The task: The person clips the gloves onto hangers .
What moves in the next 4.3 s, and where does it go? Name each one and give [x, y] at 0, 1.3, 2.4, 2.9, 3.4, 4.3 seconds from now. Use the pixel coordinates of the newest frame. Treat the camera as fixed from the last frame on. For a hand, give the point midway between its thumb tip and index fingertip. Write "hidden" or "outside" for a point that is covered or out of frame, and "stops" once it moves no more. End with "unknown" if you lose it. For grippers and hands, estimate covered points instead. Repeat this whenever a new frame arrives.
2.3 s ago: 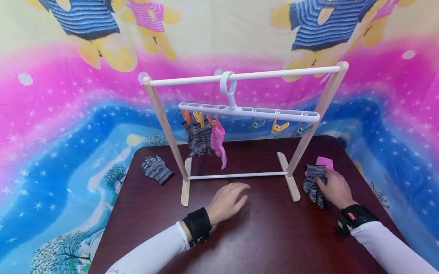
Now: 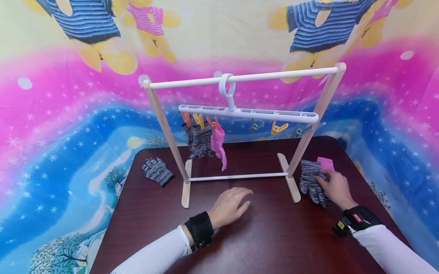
gray striped knit glove: [312, 181] [306, 181] [313, 174] [303, 173] [290, 173] [272, 170]
left hand: [254, 198] [252, 195] [250, 194] [250, 191] [251, 184] [251, 170]
right hand: [321, 177] [314, 177] [322, 171] [313, 173] [300, 171] [281, 168]

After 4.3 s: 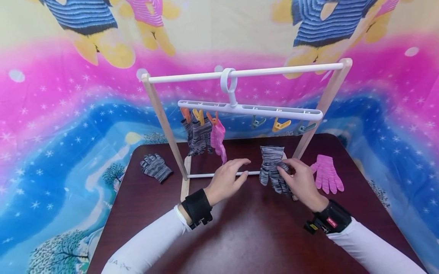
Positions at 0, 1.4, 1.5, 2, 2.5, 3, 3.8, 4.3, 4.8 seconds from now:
gray striped knit glove: [273, 168] [266, 164] [266, 164] [266, 164] [266, 165] [265, 165] [265, 164] [263, 159] [262, 155]
left hand: [252, 168] [249, 136] [249, 134] [252, 125] [261, 122] [266, 123] [265, 127] [264, 125] [261, 126]
right hand: [282, 166] [275, 163] [275, 163] [274, 163] [274, 163] [274, 164] [273, 162] [272, 158] [270, 156]

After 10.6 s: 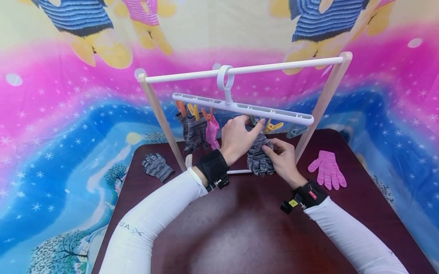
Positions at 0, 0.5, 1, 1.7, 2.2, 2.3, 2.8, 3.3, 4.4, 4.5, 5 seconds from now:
gray striped knit glove: [260, 155] [259, 155] [259, 155] [255, 153] [246, 148] stops
left hand: [261, 126] [260, 127] [261, 122] [258, 127] [253, 130] [253, 132] [247, 138] [244, 144] [237, 159] [237, 161] [234, 169]
right hand: [265, 145] [265, 145] [265, 146] [267, 148] [268, 152] [268, 153] [267, 159] [266, 163] [263, 170] [262, 170] [259, 174]

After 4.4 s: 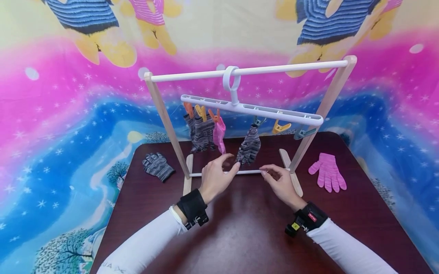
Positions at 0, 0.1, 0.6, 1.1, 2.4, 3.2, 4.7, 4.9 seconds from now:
left hand: [239, 160] [239, 162] [236, 170] [227, 177] [204, 180] [183, 177] [167, 172] [168, 174]
right hand: [264, 171] [264, 171] [260, 175] [253, 181] [240, 194] [232, 197] [214, 201] [214, 202]

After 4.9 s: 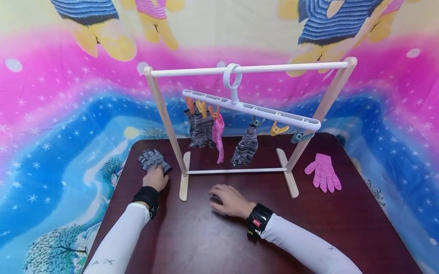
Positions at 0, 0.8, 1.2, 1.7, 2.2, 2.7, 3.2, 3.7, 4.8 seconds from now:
gray striped knit glove: [154, 161] [155, 162] [154, 162] [153, 160] [154, 162] [154, 166] [161, 177] [167, 181] [195, 191]
left hand: [165, 171] [160, 175] [159, 174] [154, 166] [150, 161] [148, 164] [151, 168] [162, 171] [191, 181]

